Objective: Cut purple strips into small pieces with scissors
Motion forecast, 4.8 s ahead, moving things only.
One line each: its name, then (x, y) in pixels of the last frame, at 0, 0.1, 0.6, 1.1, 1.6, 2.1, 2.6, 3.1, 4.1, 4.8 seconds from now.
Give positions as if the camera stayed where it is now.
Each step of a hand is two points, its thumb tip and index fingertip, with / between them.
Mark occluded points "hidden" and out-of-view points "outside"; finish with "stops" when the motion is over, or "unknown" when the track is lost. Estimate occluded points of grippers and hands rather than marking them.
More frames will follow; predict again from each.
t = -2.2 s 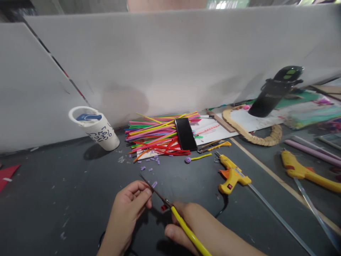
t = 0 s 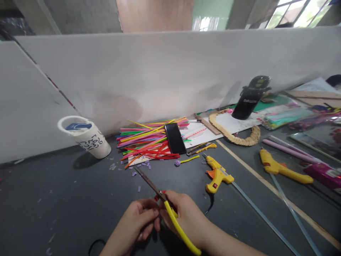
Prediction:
yellow-handled scissors: (166, 203) (166, 203) (170, 198) (168, 198) (162, 211) (162, 212) (161, 212) (161, 211) (175, 196) (162, 212)
purple pipe cleaner strip: (159, 209) (160, 209) (161, 209) (146, 192) (141, 191) (142, 191) (142, 192) (141, 193) (160, 205) (143, 191)
left hand: (161, 207)/(163, 213) (161, 207)/(162, 213) (162, 206)/(159, 214) (147, 193)/(146, 201) (140, 193)/(141, 196) (141, 194)/(142, 197) (141, 193)/(141, 199) (142, 191)/(140, 202) (160, 203)/(159, 212) (139, 194)/(139, 196)
right hand: (162, 215)/(161, 215) (163, 214)/(161, 214) (166, 211)/(167, 212) (157, 217)/(165, 207) (151, 239)/(161, 226) (152, 238)/(163, 230) (152, 237)/(163, 229) (154, 227)/(164, 233) (163, 203)/(166, 207) (151, 240)/(162, 228)

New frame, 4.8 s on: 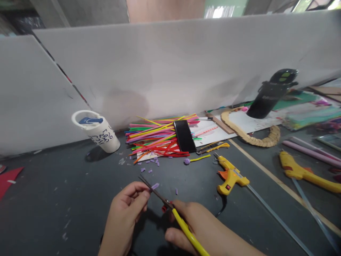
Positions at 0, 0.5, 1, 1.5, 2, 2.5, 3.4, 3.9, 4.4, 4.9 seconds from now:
yellow-handled scissors: (174, 210) (174, 211) (173, 212) (172, 210) (186, 194) (179, 193) (173, 207) (173, 209) (171, 208) (184, 196)
purple pipe cleaner strip: (154, 188) (156, 189) (156, 191) (153, 192) (171, 204) (160, 191) (155, 187) (155, 188) (152, 190) (169, 204)
left hand: (150, 191)/(150, 192) (153, 193)/(152, 195) (153, 194)/(153, 196) (153, 191)/(151, 198) (170, 200)/(169, 213) (160, 190)/(160, 198) (151, 187)/(152, 190) (153, 188)/(153, 193) (155, 187)/(152, 194) (169, 199)/(168, 207)
right hand: (164, 238)/(173, 226) (163, 241)/(173, 229) (161, 240)/(172, 229) (164, 231)/(175, 234) (177, 208)/(175, 207) (169, 212)/(175, 208) (164, 232)/(173, 222) (163, 233)/(173, 225) (164, 226)/(172, 230) (175, 207)/(177, 208)

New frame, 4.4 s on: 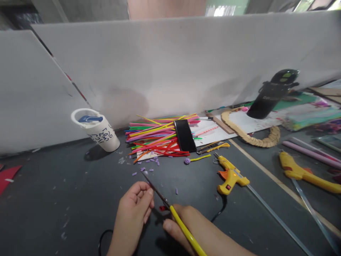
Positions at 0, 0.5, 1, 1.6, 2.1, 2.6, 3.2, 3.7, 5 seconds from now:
yellow-handled scissors: (172, 208) (184, 195) (188, 193) (174, 210) (173, 211) (173, 211) (172, 210) (174, 202) (173, 209)
purple pipe cleaner strip: (152, 189) (169, 204) (172, 203) (152, 187) (153, 188) (153, 188) (154, 188) (156, 192) (153, 187)
left hand: (155, 187)/(152, 194) (170, 199)/(168, 207) (172, 201)/(170, 209) (150, 188)/(149, 191) (151, 189)/(151, 194) (150, 189)/(151, 195) (152, 189)/(151, 196) (157, 190)/(156, 201) (150, 187)/(150, 195)
right hand: (164, 226)/(172, 230) (176, 207)/(177, 208) (176, 199)/(178, 203) (164, 239)/(172, 225) (163, 238)/(174, 230) (163, 240)/(174, 230) (165, 229)/(174, 232) (168, 219)/(173, 219) (164, 232)/(172, 230)

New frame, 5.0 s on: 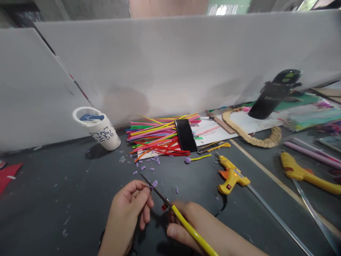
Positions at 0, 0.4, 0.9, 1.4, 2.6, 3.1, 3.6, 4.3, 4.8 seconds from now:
yellow-handled scissors: (174, 207) (173, 208) (173, 209) (172, 209) (187, 184) (181, 184) (186, 197) (178, 196) (185, 190)
left hand: (151, 185)/(150, 193) (150, 187)/(150, 195) (151, 187)/(150, 196) (152, 186)/(151, 195) (154, 192)/(155, 191) (92, 150)/(89, 147) (96, 144)/(94, 143) (175, 217)/(175, 223) (174, 210)/(175, 223)
right hand: (165, 230)/(173, 228) (164, 234)/(171, 230) (164, 232)/(174, 231) (165, 229)/(173, 233) (175, 187)/(187, 200) (172, 193)/(185, 202) (175, 211)/(190, 213) (171, 217)/(173, 215) (172, 210)/(176, 211)

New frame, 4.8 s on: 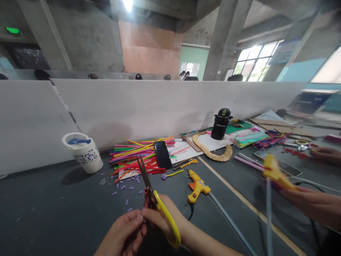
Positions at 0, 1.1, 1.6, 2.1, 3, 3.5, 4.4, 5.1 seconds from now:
yellow-handled scissors: (155, 197) (161, 201) (159, 209) (155, 216) (163, 201) (161, 201) (164, 196) (164, 198)
left hand: (144, 214)/(146, 229) (147, 228)/(146, 246) (147, 230)/(147, 240) (148, 234)/(145, 234) (117, 191)/(117, 194) (114, 176)/(112, 175) (136, 170)/(133, 169) (119, 184)/(117, 185)
right hand: (143, 214)/(146, 216) (147, 220)/(147, 222) (148, 227)/(150, 229) (149, 228)/(152, 233) (154, 215)/(156, 217) (156, 213)/(157, 215) (159, 208)/(159, 210) (158, 209)/(158, 210)

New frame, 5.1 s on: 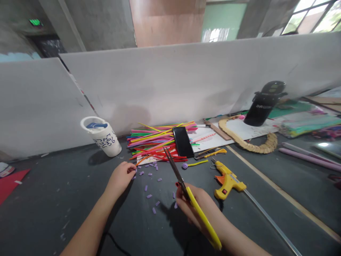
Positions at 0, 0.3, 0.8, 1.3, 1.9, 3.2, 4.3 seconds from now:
small purple pipe cleaner pieces: (149, 181) (149, 181) (149, 181) (149, 181) (156, 185) (158, 185) (157, 191)
left hand: (137, 169)/(135, 170) (136, 165)/(136, 163) (139, 167)/(140, 168) (144, 169)/(145, 168) (157, 168)/(157, 169) (157, 168)/(156, 170) (140, 166)/(137, 165)

